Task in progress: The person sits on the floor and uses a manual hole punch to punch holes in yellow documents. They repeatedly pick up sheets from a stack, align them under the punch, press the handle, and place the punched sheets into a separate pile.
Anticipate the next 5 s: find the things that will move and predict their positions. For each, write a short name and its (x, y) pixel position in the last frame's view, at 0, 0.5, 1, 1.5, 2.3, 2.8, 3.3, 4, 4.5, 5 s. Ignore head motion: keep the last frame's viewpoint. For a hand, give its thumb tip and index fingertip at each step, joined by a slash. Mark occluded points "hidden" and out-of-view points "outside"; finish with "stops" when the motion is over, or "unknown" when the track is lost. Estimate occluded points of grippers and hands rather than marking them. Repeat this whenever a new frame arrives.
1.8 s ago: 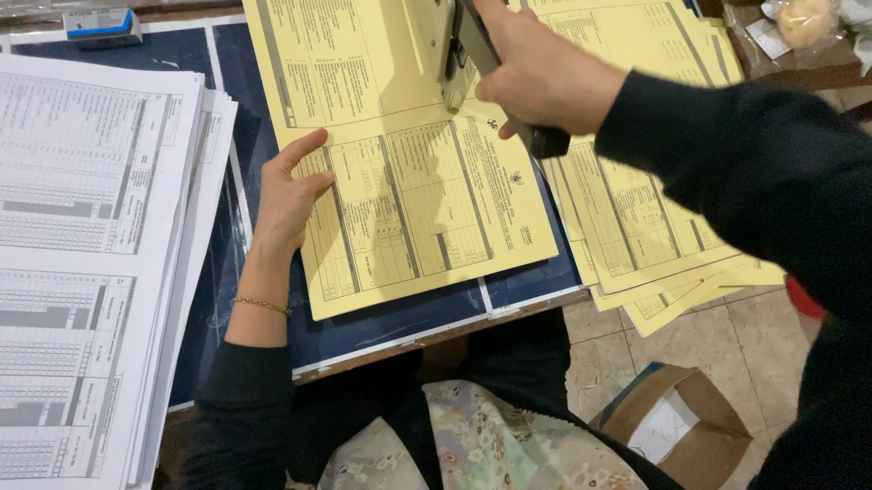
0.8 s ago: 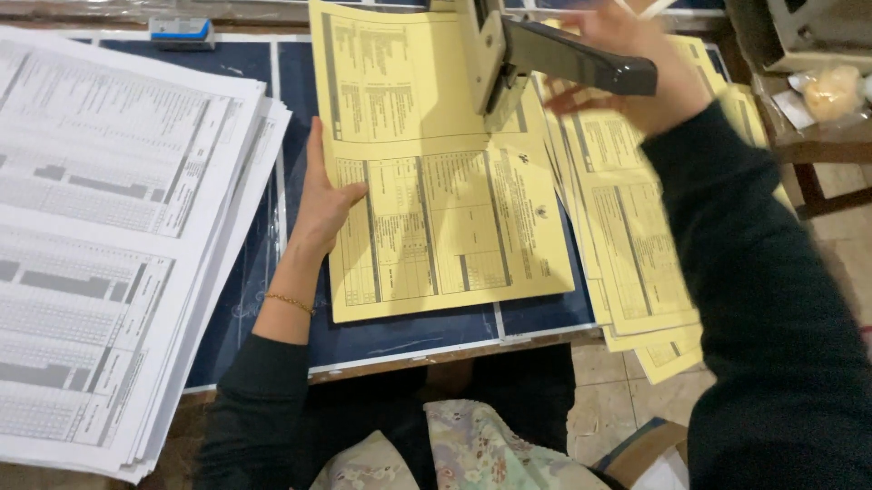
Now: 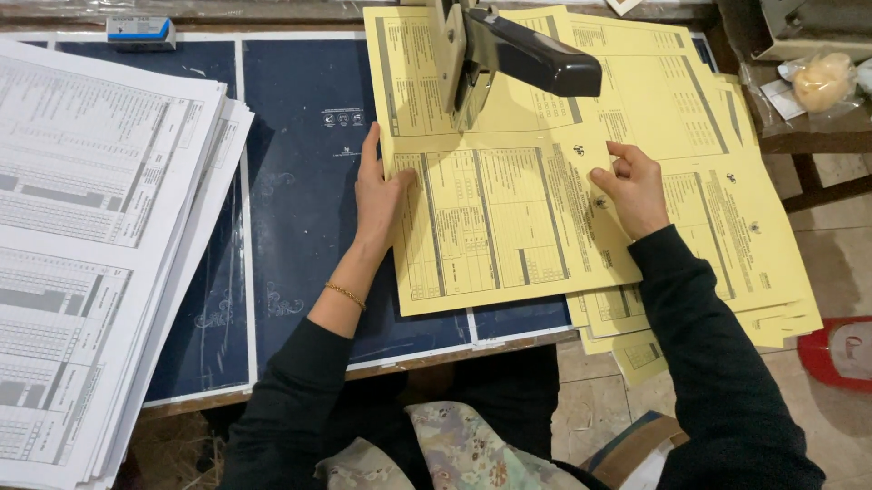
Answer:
yellow-covered form booklet: (488, 136) (498, 140) (494, 137) (486, 144) (518, 142) (527, 154) (669, 237) (673, 180) (668, 184) (679, 180)
black lever handle of the punch: (538, 57) (538, 57) (514, 60) (489, 128) hidden hidden hidden hidden hidden (534, 62)
left hand: (410, 171)/(374, 118) (416, 172)/(381, 124) (410, 168)/(378, 121) (413, 167)/(379, 121) (409, 261)/(375, 218) (533, 401)/(529, 373) (527, 480)/(517, 468) (485, 354)/(488, 341) (479, 376)/(484, 351) (459, 388)/(466, 362)
right hand: (596, 174)/(607, 150) (607, 135)/(617, 94) (424, 68)/(443, 39) (470, 123)/(437, 102) (443, 243)/(440, 237) (535, 276)/(504, 308) (712, 372)/(689, 392) (756, 278)/(754, 304) (711, 318)/(707, 343) (563, 214)/(545, 174)

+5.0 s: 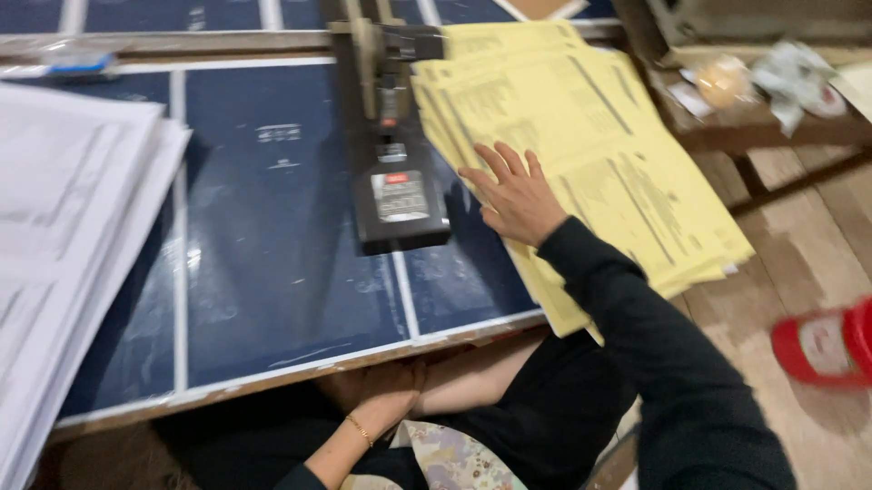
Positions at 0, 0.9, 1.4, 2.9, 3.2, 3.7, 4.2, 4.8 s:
yellow-covered form booklet: (41, 252) outside outside outside outside outside outside outside
left hand: (413, 397)/(421, 371) (94, 254)/(72, 253) (94, 258)/(58, 276) (51, 255)/(60, 231) (69, 254)/(68, 239) (29, 321)/(43, 293) outside outside
right hand: (493, 210)/(469, 171) (360, 276)/(348, 262) outside (294, 404)/(271, 392) (245, 346)/(218, 345) (172, 234)/(142, 235) (172, 133)/(147, 108) (197, 117)/(194, 76)

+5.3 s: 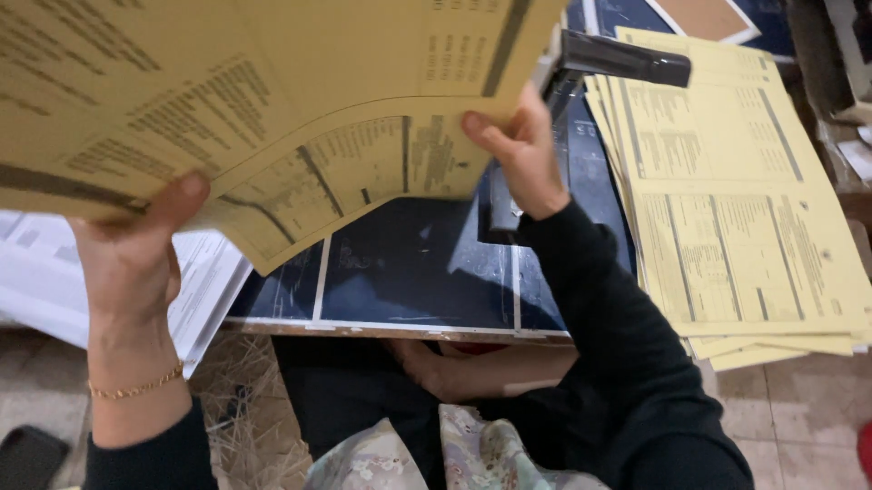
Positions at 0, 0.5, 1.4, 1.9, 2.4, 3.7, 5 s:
yellow-covered form booklet: (327, 116) (331, 100) (496, 138) (490, 139) (485, 139) (488, 137) (494, 141)
black lever handle of the punch: (627, 59) (627, 59) (627, 59) (627, 59) (622, 78) (592, 118) (615, 64)
left hand: (204, 174)/(141, 121) (230, 151)/(224, 155) (437, 147)/(427, 133) (430, 151)/(428, 129) (422, 151)/(422, 122) (419, 152)/(420, 122) (417, 139)/(388, 92)
right hand: (467, 120)/(474, 74) (463, 144)/(461, 111) (582, 180)/(593, 163) (638, 111)/(633, 83) (589, 48)/(606, 55) (547, 105)/(582, 54) (583, 156)/(599, 120)

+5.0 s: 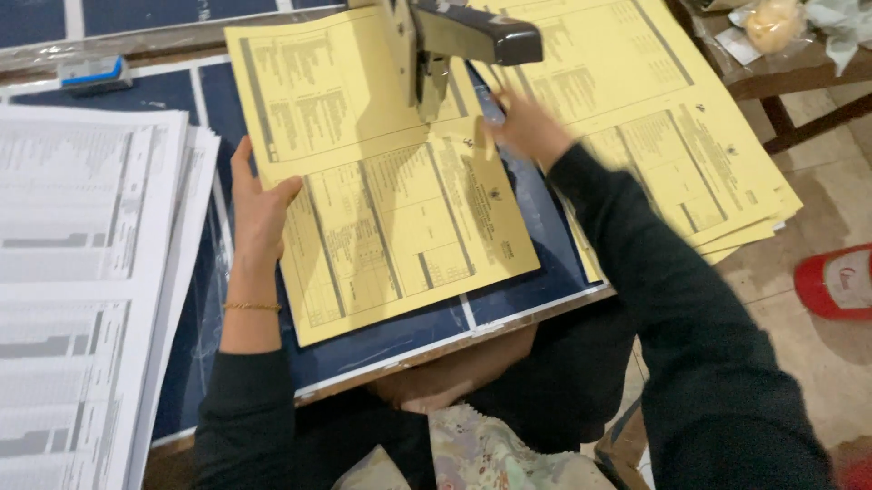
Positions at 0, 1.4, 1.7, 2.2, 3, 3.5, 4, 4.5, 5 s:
yellow-covered form booklet: (384, 150) (476, 129) (471, 137) (461, 137) (540, 154) (634, 123) stops
yellow-covered form booklet: (61, 279) (61, 279) (61, 279) (61, 279) (61, 279) (16, 315) outside (175, 293) (83, 137)
black lever handle of the punch: (480, 33) (480, 66) (461, 116) (449, 94) (478, 48) stops
left hand: (299, 177)/(246, 134) (390, 151)/(353, 112) (389, 150)/(353, 113) (396, 174)/(363, 142) (461, 296)/(442, 251) (160, 259)/(136, 278) (104, 257)/(122, 265) (266, 315)/(263, 304) outside
right hand: (481, 138)/(484, 95) (428, 99)/(417, 52) (435, 134)/(413, 48) (455, 129)/(418, 107) (627, 277)/(618, 277) (726, 236)/(724, 251) (624, 215)/(617, 220) (288, 272)/(264, 267) (264, 62)/(276, 84)

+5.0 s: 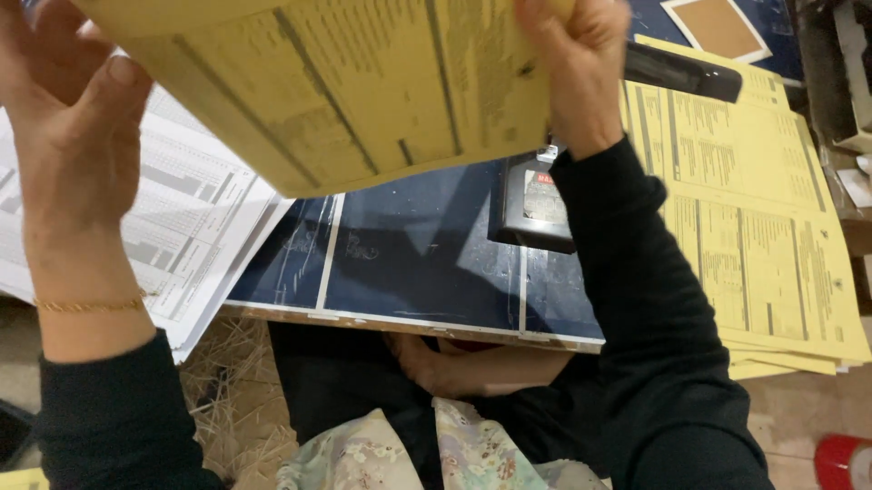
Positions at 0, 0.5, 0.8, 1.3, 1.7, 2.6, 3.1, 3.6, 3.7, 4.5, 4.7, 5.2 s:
yellow-covered form booklet: (347, 20) (378, 106) (373, 119) (373, 129) (506, 153) (516, 138) (510, 138) (506, 137) (505, 138) (539, 142) (597, 156) (603, 149)
black lever handle of the punch: (674, 71) (674, 71) (674, 71) (674, 71) (674, 71) (651, 100) (638, 116) (615, 126) (595, 117) (647, 82) stops
left hand: (144, 63)/outside (193, 117)/(116, 64) (243, 180)/(205, 130) (291, 173)/(277, 161) (431, 170)/(420, 143) (445, 153)/(447, 109) (440, 149)/(442, 104) (439, 149)/(439, 103) (437, 147)/(432, 88) (460, 155)/(431, 83) (510, 155)/(485, 92) (524, 151)/(502, 95)
right hand: (523, 12)/(518, 33) (531, 81)/(535, 36) (511, 121)/(511, 70) (496, 168)/(495, 152) (579, 204)/(590, 179) unknown

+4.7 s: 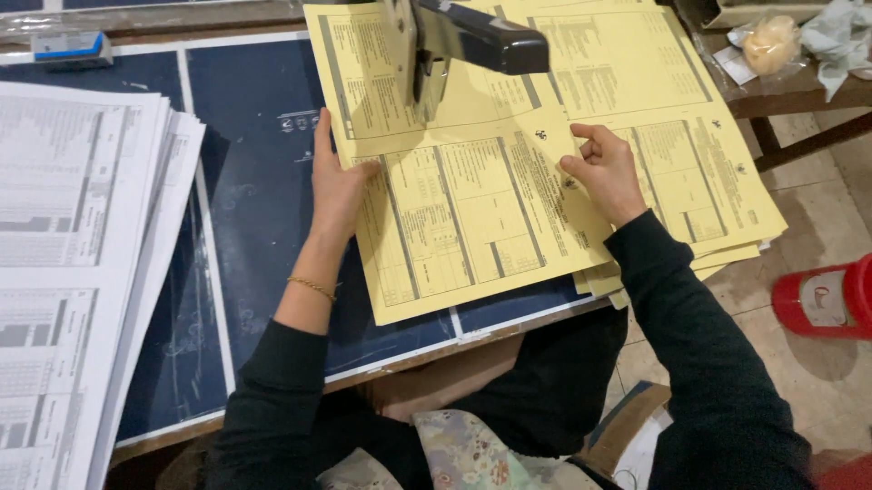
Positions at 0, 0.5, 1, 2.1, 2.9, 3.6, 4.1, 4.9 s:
yellow-covered form booklet: (461, 136) (462, 129) (467, 129) (469, 132) (615, 178) (619, 167) stops
yellow-covered form booklet: (54, 276) (54, 276) (54, 276) (54, 276) (54, 276) outside outside outside
left hand: (373, 164)/(318, 105) (385, 156)/(340, 101) (381, 152)/(339, 107) (399, 226)/(359, 182) (172, 249)/(138, 215) (50, 269)/(26, 194) (89, 256)/(81, 228) (96, 245)/(98, 234)
right hand: (562, 164)/(572, 130) (573, 145)/(579, 110) (414, 56)/(425, 41) unknown

